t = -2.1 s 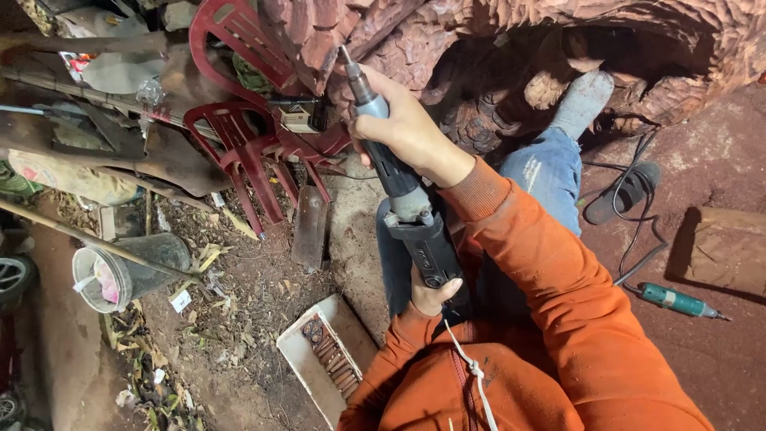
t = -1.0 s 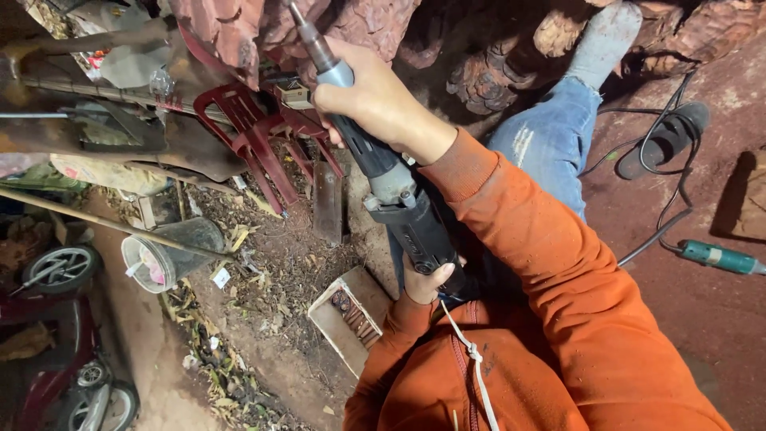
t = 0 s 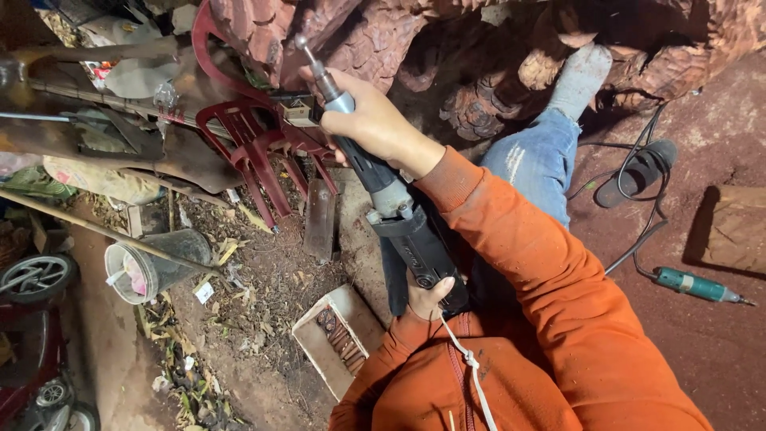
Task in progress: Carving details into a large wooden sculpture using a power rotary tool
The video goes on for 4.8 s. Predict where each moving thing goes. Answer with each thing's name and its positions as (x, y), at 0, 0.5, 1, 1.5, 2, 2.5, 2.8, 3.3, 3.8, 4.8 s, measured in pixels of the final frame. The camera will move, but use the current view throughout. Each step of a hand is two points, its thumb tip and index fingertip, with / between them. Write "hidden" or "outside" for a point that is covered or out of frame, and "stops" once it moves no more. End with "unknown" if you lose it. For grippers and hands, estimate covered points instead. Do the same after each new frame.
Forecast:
black and grey die grinder: (390, 195) (394, 193) (396, 194) (390, 193) (394, 190) (396, 192) (400, 193) (413, 187) (416, 181) (403, 188)
left hand: (449, 280)/(440, 263) (454, 284)/(439, 255) (458, 284)/(440, 255) (456, 285)/(437, 255) (460, 286)/(442, 255) (464, 283)/(444, 253) (469, 270)/(441, 242) (473, 257)/(444, 226) (474, 255)/(447, 223) (464, 260)/(438, 221)
right hand: (331, 125)/(302, 71) (333, 123)/(307, 72) (336, 119)/(309, 76) (324, 119)/(302, 85) (333, 117)/(307, 77) (334, 122)/(305, 82) (329, 137)/(309, 99) (350, 128)/(329, 81) (354, 119)/(334, 70) (339, 143)/(312, 92)

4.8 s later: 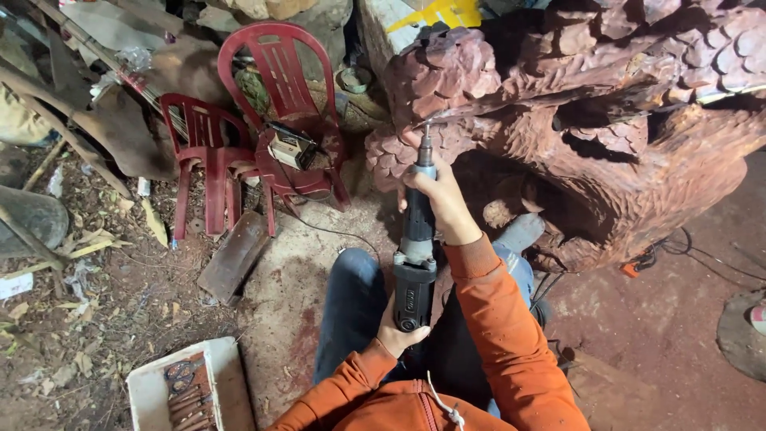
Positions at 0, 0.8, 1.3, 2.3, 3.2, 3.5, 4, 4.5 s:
black and grey die grinder: (416, 244) (413, 246) (412, 245) (412, 235) (426, 230) (430, 231) (409, 239) (414, 247)
left hand: (425, 330)/(411, 287) (422, 333)/(407, 295) (420, 330)/(406, 293) (402, 326)/(387, 290) (420, 332)/(406, 295) (428, 331)/(409, 294) (409, 340)/(402, 319) (411, 354)/(402, 330)
right hand: (412, 182)/(403, 134) (410, 180)/(402, 136) (410, 178)/(404, 132) (438, 156)/(443, 140) (452, 137)/(448, 137) (455, 138)/(431, 119) (433, 155)/(424, 111) (444, 155)/(422, 109)

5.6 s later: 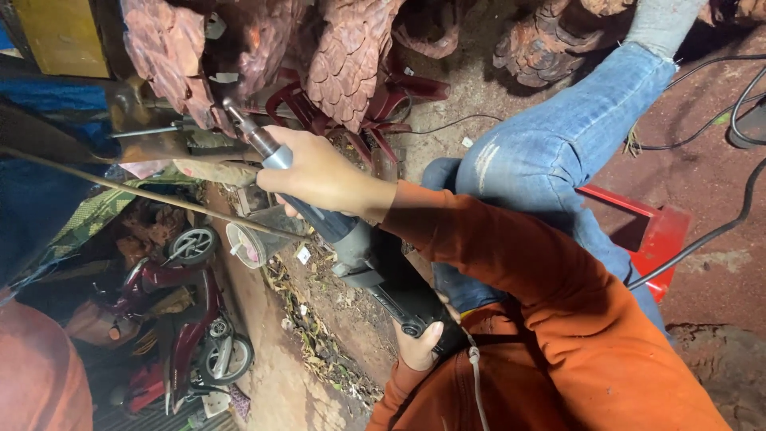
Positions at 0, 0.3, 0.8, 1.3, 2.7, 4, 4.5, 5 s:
right hand: (268, 182)/(247, 151) (270, 181)/(242, 147) (269, 189)/(241, 151) (271, 184)/(244, 140) (268, 195)/(241, 157) (262, 188)/(236, 140) (263, 182)/(237, 143) (254, 186)/(235, 153)

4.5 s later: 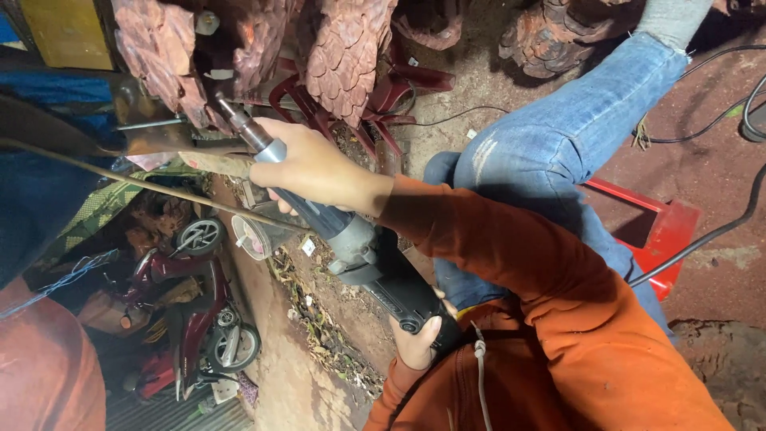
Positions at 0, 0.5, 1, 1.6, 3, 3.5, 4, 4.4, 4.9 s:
left hand: (438, 321)/(426, 291) (435, 321)/(422, 293) (433, 319)/(417, 291) (433, 317)/(418, 289) (435, 309)/(412, 281) (434, 314)/(415, 290) (427, 313)/(398, 285) (420, 313)/(400, 288) (420, 314)/(401, 287)
right hand: (259, 177)/(234, 138) (252, 181)/(233, 147) (242, 183)/(234, 168) (241, 183)/(214, 135) (250, 169)/(226, 143) (244, 158)/(246, 162) (251, 154)/(243, 146) (260, 144)/(241, 131) (266, 135)/(250, 127)

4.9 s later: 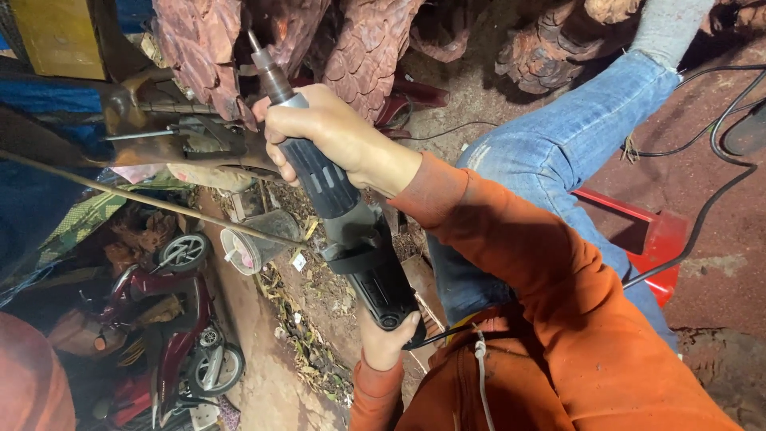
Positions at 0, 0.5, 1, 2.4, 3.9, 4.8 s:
black and grey die grinder: (347, 221) (344, 228) (371, 213) (433, 192) (437, 199) (452, 203)
left hand: (415, 315)/(396, 288) (415, 320)/(404, 296) (448, 295)/(412, 259) (519, 260)/(485, 228) (558, 280)/(541, 250) (593, 301)/(580, 263)
right hand: (276, 128)/(257, 121) (271, 138)/(253, 128) (283, 134)/(250, 117) (339, 147)/(319, 98) (335, 162)/(313, 112) (337, 166)/(316, 114)

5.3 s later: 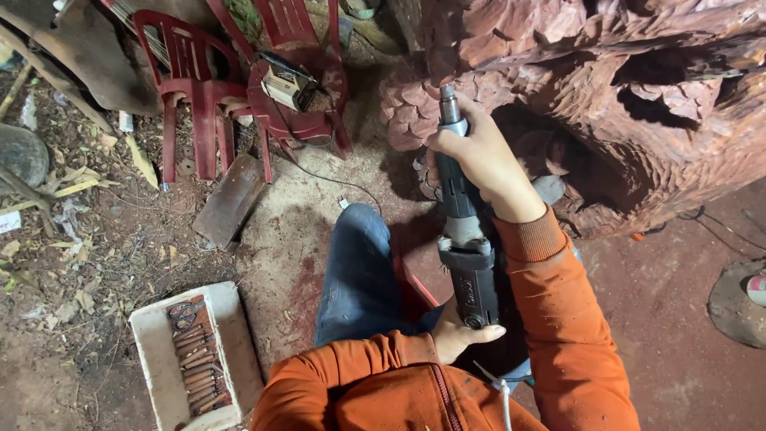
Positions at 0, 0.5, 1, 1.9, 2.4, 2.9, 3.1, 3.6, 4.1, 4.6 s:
black and grey die grinder: (462, 225) (467, 226) (466, 228) (457, 222) (459, 223) (421, 204) (414, 186) (418, 166) (422, 163) (420, 173)
left hand: (497, 332)/(486, 314) (497, 333)/(488, 304) (496, 334)/(487, 309) (485, 331)/(473, 317) (482, 329)/(470, 314) (393, 282)/(366, 245) (367, 267)/(347, 231) (349, 265)/(343, 218) (348, 262)/(342, 213) (351, 269)/(343, 221)
right hand: (438, 142)/(426, 91) (444, 144)/(433, 89) (448, 148)/(434, 94) (441, 139)/(432, 94) (447, 138)/(439, 92) (489, 113)/(495, 111) (496, 104)/(498, 103) (501, 84)/(495, 71) (511, 87)/(500, 52) (507, 91)/(505, 85)

